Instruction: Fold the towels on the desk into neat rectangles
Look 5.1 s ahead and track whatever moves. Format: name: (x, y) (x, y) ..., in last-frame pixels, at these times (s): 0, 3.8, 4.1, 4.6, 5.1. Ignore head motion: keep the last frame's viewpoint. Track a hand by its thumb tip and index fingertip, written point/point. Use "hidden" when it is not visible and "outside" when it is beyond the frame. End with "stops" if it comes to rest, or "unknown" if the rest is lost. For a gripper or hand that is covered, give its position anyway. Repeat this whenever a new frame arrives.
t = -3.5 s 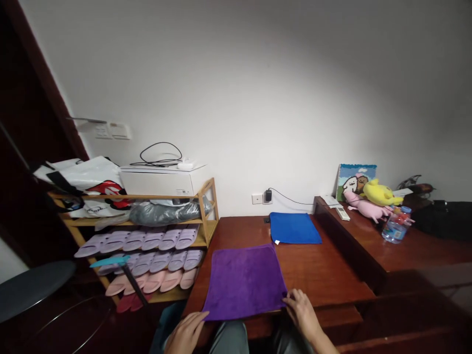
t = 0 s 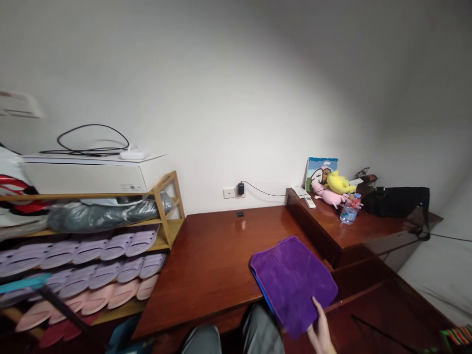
bright blue stained towel: hidden (295, 290) (219, 248) (212, 248) (208, 230)
dark blue towel: hidden (291, 247) (217, 232) (209, 223) (209, 223)
gray towel: hidden (286, 233) (241, 228) (210, 214) (210, 214)
right hand: (310, 309)/(313, 300) (300, 288)/(303, 260) (231, 249)/(224, 228) (212, 257)/(208, 248) (205, 232)/(204, 228)

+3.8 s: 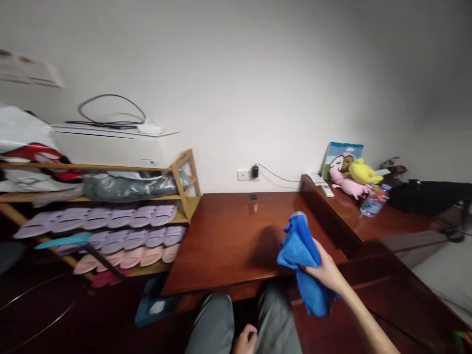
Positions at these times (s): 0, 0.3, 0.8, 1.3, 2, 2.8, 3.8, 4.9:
bright blue stained towel: (304, 269) (229, 225) (222, 225) (218, 208) (225, 256) (221, 290) (217, 297) (251, 254)
dark blue towel: (301, 230) (226, 210) (217, 201) stops
gray towel: (296, 216) (250, 209) (220, 192) stops
right hand: (310, 269)/(313, 243) (241, 227)/(234, 206) (222, 233)/(218, 224) (215, 210)/(214, 205) (207, 261)/(207, 262) (204, 263)/(210, 270) (225, 243)/(225, 249) (301, 227)/(300, 227)

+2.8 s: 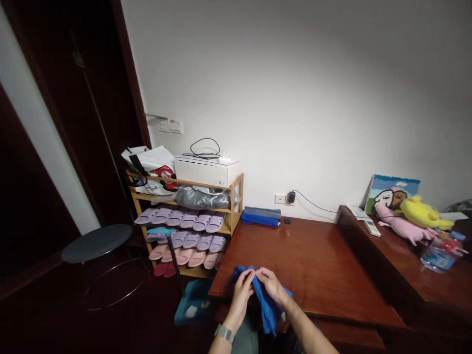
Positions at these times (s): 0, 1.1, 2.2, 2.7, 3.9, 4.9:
bright blue stained towel: (265, 302) (268, 304) (290, 278) (287, 277) (283, 275) (284, 271)
left hand: (254, 272)/(254, 271) (271, 263)/(268, 262) (237, 252)/(235, 251) (235, 283)/(239, 279) (247, 249)/(246, 240) (261, 247)/(262, 241)
right hand: (255, 270)/(257, 279) (276, 255)/(274, 263) (346, 264)/(345, 264) (327, 280)/(326, 271) (294, 252)/(296, 245) (279, 249)/(279, 242)

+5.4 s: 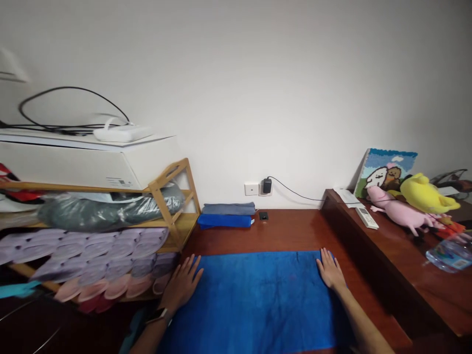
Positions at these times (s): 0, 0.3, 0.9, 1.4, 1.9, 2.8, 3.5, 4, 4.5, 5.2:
left hand: (199, 271)/(199, 257) (231, 286)/(236, 268) (169, 341)/(177, 315) (171, 351)/(182, 314) unknown
right hand: (319, 259)/(323, 249) (269, 280)/(269, 263) (332, 307)/(334, 289) (335, 306)/(336, 289) (323, 304)/(325, 285) (310, 261)/(315, 250) (241, 270)/(246, 253) (317, 253)/(319, 245) (303, 254)/(308, 243) (323, 299)/(325, 285)

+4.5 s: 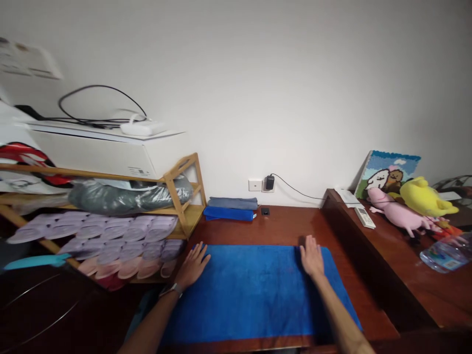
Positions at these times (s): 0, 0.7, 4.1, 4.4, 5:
bright blue stained towel: (260, 288) (256, 289) (211, 297) (210, 310) (230, 325)
left hand: (208, 257)/(210, 247) (215, 307)/(223, 287) (151, 344)/(163, 326) (141, 336)/(155, 323) (178, 322)/(182, 317)
right hand: (300, 248)/(306, 238) (317, 290)/(320, 278) (198, 248)/(194, 249) (209, 254)/(212, 251) (245, 253)/(246, 248)

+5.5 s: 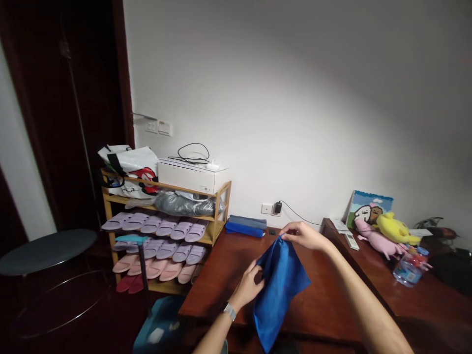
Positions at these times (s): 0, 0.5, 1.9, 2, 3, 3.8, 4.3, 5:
bright blue stained towel: (279, 285) (275, 284) (278, 291) (278, 286) (265, 287) (265, 282) (270, 281) (265, 289)
left hand: (263, 279)/(265, 274) (246, 280)/(249, 278) (235, 262)/(231, 264) (239, 248)/(235, 247) (258, 278)/(260, 266) (262, 260)/(264, 252) (255, 266)/(251, 260) (247, 293)/(250, 278)
right hand: (280, 237)/(279, 238) (295, 236)/(294, 237) (337, 278)/(336, 276) (333, 271)/(333, 271) (272, 276)/(273, 266) (265, 259)/(267, 253) (264, 257)/(262, 249) (266, 285)/(267, 274)

